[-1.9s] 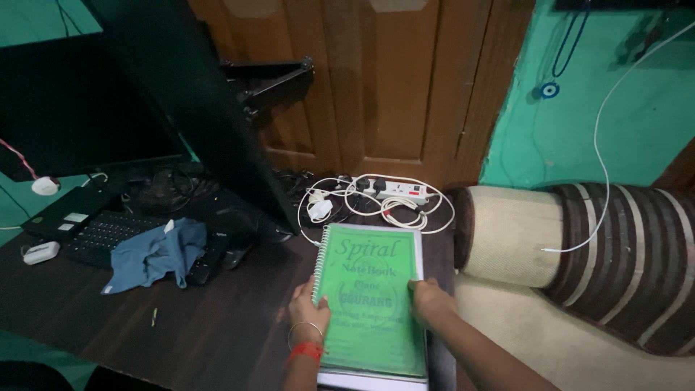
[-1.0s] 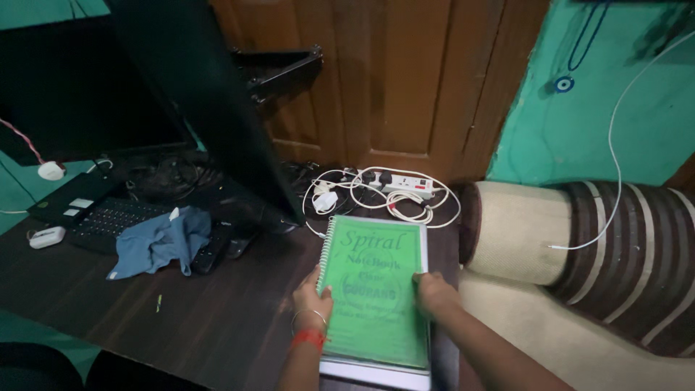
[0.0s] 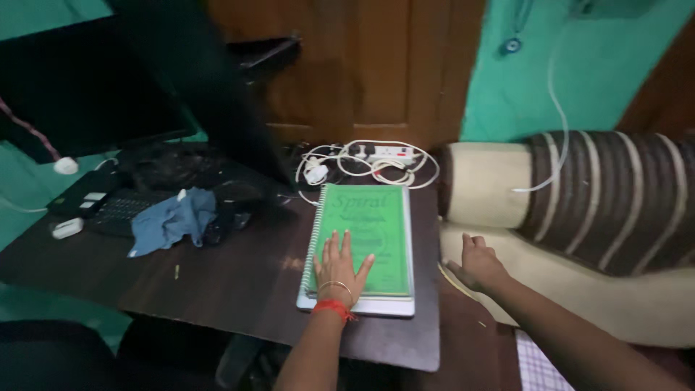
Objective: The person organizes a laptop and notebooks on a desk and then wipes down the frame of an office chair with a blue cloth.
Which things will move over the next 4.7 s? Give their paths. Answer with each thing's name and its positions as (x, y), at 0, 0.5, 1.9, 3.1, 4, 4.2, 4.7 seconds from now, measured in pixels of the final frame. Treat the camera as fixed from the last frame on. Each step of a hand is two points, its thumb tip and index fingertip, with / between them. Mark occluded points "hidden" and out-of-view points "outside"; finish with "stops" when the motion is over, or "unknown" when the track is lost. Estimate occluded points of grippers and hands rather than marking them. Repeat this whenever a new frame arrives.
purple plaid notebook: (540, 365) (540, 365) (540, 365) outside (469, 290) (425, 280) (390, 274)
left hand: (372, 257)/(344, 230) (404, 264)/(373, 241) (573, 377)/(530, 358) (543, 389)/(534, 381) (384, 251)/(373, 241) (353, 249)/(342, 238) (323, 245)/(317, 235)
right hand: (445, 263)/(470, 233) (511, 297)/(546, 272) outside/(640, 381) (671, 387)/outside (523, 253)/(535, 247) (480, 243)/(497, 238) (443, 234)/(456, 230)

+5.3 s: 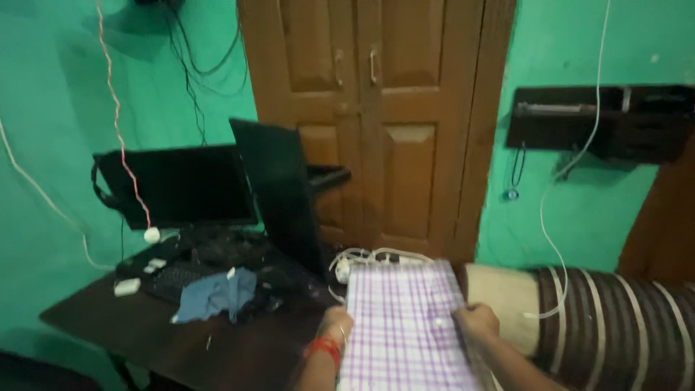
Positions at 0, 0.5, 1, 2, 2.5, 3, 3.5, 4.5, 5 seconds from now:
purple plaid notebook: (404, 331) (382, 315) (392, 322) (390, 332) (388, 325) (382, 324) (385, 334) stops
left hand: (348, 316)/(351, 316) (333, 304)/(335, 302) (343, 328)/(346, 321) (344, 329)/(344, 315) (343, 323)/(339, 309) (363, 322)/(345, 305) (363, 333)/(346, 309) (364, 334)/(346, 313) (352, 340)/(336, 319)
right hand: (454, 311)/(464, 311) (428, 318)/(431, 320) (438, 338)/(443, 330) (437, 347)/(443, 332) (435, 347)/(438, 331) (395, 361)/(409, 329) (396, 364)/(409, 328) (398, 363)/(410, 326) (397, 362)/(417, 325)

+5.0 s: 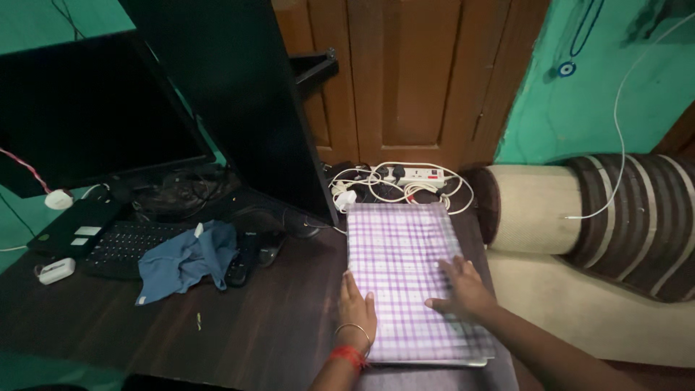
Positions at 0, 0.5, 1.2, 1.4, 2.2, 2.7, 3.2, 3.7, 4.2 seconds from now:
left hand: (370, 290)/(345, 268) (370, 297)/(340, 272) (375, 308)/(349, 278) (368, 297)/(337, 277) (371, 316)/(350, 289) (361, 298)/(328, 273) (342, 307)/(303, 278) (303, 289)/(264, 263) (277, 236)/(250, 211)
right hand: (430, 306)/(445, 258) (424, 309)/(440, 261) (425, 327)/(441, 287) (440, 319)/(461, 281) (454, 333)/(460, 297) (440, 330)/(450, 282) (431, 321)/(438, 269) (407, 318)/(419, 266) (374, 280)/(401, 239)

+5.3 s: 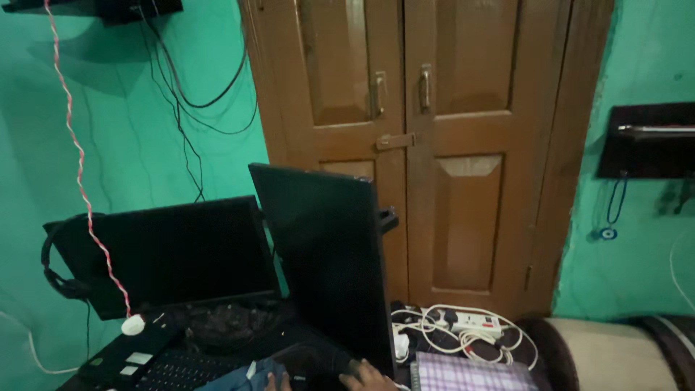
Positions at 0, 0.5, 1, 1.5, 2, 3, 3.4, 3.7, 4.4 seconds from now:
blue cloth: (244, 379) (246, 385) outside outside (267, 372) (294, 284) (286, 339) (313, 356) outside

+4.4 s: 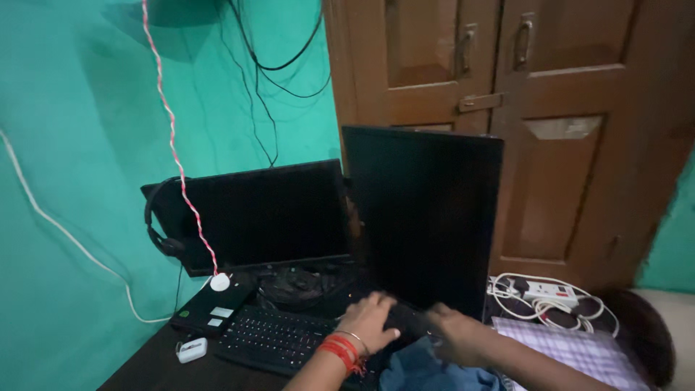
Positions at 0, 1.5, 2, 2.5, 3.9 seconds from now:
blue cloth: (437, 371) outside stops
left hand: (399, 339)/(393, 309) outside outside outside outside
right hand: (439, 363)/(428, 337) outside outside outside outside

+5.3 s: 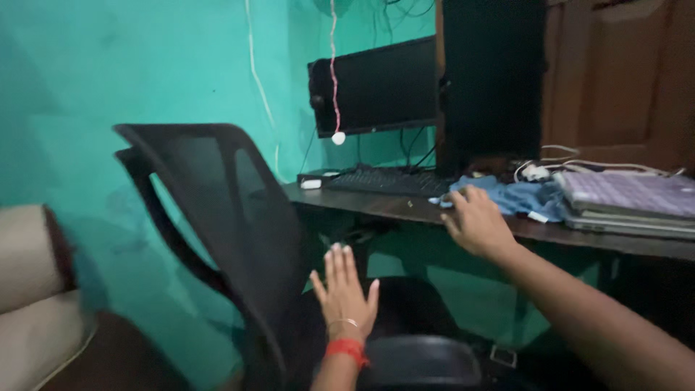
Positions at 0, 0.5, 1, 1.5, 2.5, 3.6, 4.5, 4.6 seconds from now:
blue cloth: (510, 198) (510, 198) (510, 198) (485, 208) (411, 308) (415, 309) (436, 306) (433, 300)
black mesh office chair: (261, 272) (261, 272) (261, 272) (261, 272) (261, 272) (280, 301) (324, 286) (324, 277)
left hand: (374, 275)/(343, 239) (373, 284)/(338, 258) (372, 281)/(341, 252) (372, 279)/(340, 251) (361, 281)/(365, 280) (359, 314)/(361, 312) (383, 321)/(373, 326) (384, 317)/(375, 322)
right hand: (444, 219)/(448, 199) (498, 218)/(519, 185) (492, 214)/(508, 202) (458, 219)/(469, 198) (398, 360)/(409, 349) (367, 331)/(375, 308) (385, 304)/(403, 309) (389, 296)/(404, 301)

